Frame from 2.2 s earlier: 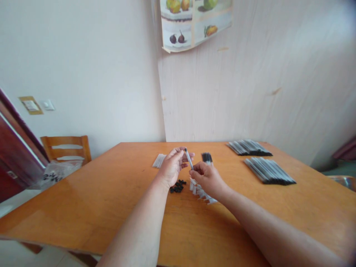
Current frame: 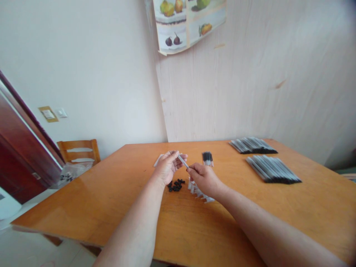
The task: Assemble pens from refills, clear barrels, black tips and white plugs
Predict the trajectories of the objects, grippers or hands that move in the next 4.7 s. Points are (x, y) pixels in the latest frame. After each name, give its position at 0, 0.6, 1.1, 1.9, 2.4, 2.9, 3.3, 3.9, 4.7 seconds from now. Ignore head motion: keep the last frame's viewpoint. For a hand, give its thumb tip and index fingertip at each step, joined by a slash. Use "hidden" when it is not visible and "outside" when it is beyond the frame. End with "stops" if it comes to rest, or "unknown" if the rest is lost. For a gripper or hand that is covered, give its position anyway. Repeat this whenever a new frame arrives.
clear pen barrel with black tip: (184, 162) (184, 162) (185, 162) (185, 162) (185, 161) (184, 163) (184, 163) (184, 156) (179, 155)
left hand: (179, 153)/(177, 155) (179, 154)/(178, 154) (180, 155)/(180, 154) (179, 154)/(180, 154) (178, 153)/(178, 152) (175, 152)/(177, 151) (175, 151)/(177, 150) (184, 154)/(185, 155) (180, 153)/(180, 154)
right hand: (189, 169)/(190, 177) (189, 170)/(190, 177) (189, 169)/(190, 177) (189, 169)/(189, 175) (189, 169)/(191, 172) (191, 170)/(190, 176) (191, 169)/(189, 176) (197, 162)/(196, 166) (204, 177)/(206, 178)

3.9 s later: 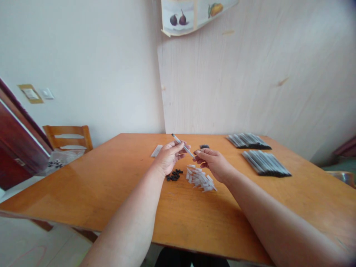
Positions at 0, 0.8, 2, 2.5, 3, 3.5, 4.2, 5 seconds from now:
white pen plug: hidden (199, 166) (195, 157) (194, 157) (194, 156) (196, 153) (196, 155) hidden
left hand: (184, 145)/(185, 145) (179, 144)/(179, 145) (180, 144)/(179, 145) (181, 144)/(180, 145) (185, 145)/(184, 147) (187, 144)/(186, 146) (188, 145)/(186, 146) (192, 151)/(193, 149)
right hand: (197, 153)/(195, 157) (201, 169)/(202, 169) (195, 160)/(198, 161) (194, 160)/(197, 161) (195, 157)/(198, 160) (197, 155)/(200, 158) (195, 156)/(197, 158) (202, 148)/(202, 152)

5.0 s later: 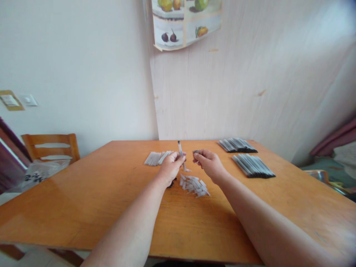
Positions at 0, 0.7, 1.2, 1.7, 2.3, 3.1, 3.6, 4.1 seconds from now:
clear pen barrel with black tip: (181, 154) (189, 159) (208, 147) (267, 153) (273, 163) (268, 164) stops
right hand: (195, 154)/(195, 158) (197, 158)/(198, 162) (220, 151)/(222, 155) (271, 157)/(271, 163) (278, 167)/(276, 170) (275, 172)/(274, 175) unknown

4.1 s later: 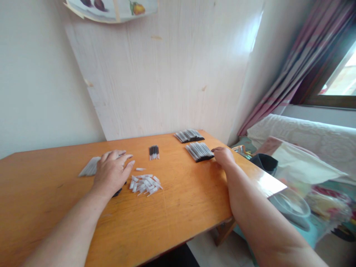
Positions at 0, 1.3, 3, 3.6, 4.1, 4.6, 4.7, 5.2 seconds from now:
clear pen barrel: hidden hidden (93, 164) (103, 155) (118, 156) stops
left hand: (132, 162)/(131, 157) (103, 158)/(106, 156) (92, 156)/(94, 155) (107, 158)/(109, 151) (120, 160)/(123, 159) (117, 160)/(120, 159) stops
right hand: (216, 154)/(211, 152) (186, 154)/(184, 153) unknown

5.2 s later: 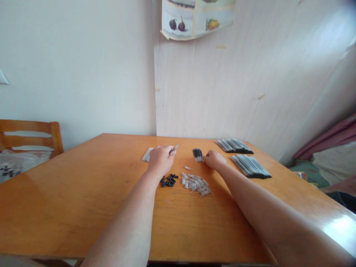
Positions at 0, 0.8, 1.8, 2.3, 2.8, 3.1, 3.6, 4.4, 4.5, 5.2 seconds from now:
clear pen barrel: (174, 149) (174, 149) (174, 150) (174, 151) (175, 156) (177, 157) (179, 156) (175, 152) (175, 152) (180, 155)
black ink refill: (202, 156) (206, 155) (199, 142) (195, 148) (190, 152) (189, 155) (181, 155) hidden hidden hidden
small black pen tip: hidden hidden hidden hidden hidden hidden hidden (177, 177) (178, 176) (190, 153)
left hand: (174, 153)/(175, 153) (175, 153)/(174, 154) (174, 154)/(175, 154) (174, 155)/(176, 153) (176, 158)/(178, 156) (180, 160)/(182, 158) (180, 159)/(182, 159) (176, 155)/(177, 154) (175, 155)/(177, 154) (180, 158)/(181, 157)
right hand: (204, 158)/(207, 159) (209, 159)/(211, 160) (210, 145)/(211, 144) (207, 148)/(209, 145) (205, 150)/(207, 146) (199, 151)/(203, 151) (196, 150)/(197, 155) (180, 177)/(179, 177) (181, 175)/(180, 175) (190, 155)/(191, 153)

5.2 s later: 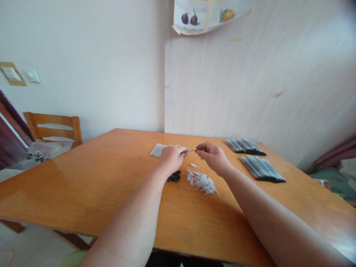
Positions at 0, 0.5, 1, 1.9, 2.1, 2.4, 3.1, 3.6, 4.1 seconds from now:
small black pen tip: (196, 151) (195, 151) (194, 152) (195, 153) (196, 153) (198, 153) (183, 136) (177, 139) (177, 140)
left hand: (187, 154)/(188, 154) (187, 156)/(189, 154) (187, 156)/(189, 155) (188, 157)/(190, 156) (189, 157)/(191, 157) (191, 157)/(192, 158) (186, 140)/(185, 142) (177, 137)/(179, 140) (176, 137)/(178, 140)
right hand: (197, 152)/(198, 150) (197, 153)/(197, 151) (197, 154)/(196, 152) (197, 154)/(197, 155) (197, 153)/(198, 158) (198, 148)/(200, 159) (187, 158)/(189, 161) (183, 159)/(186, 161) (184, 158)/(185, 163)

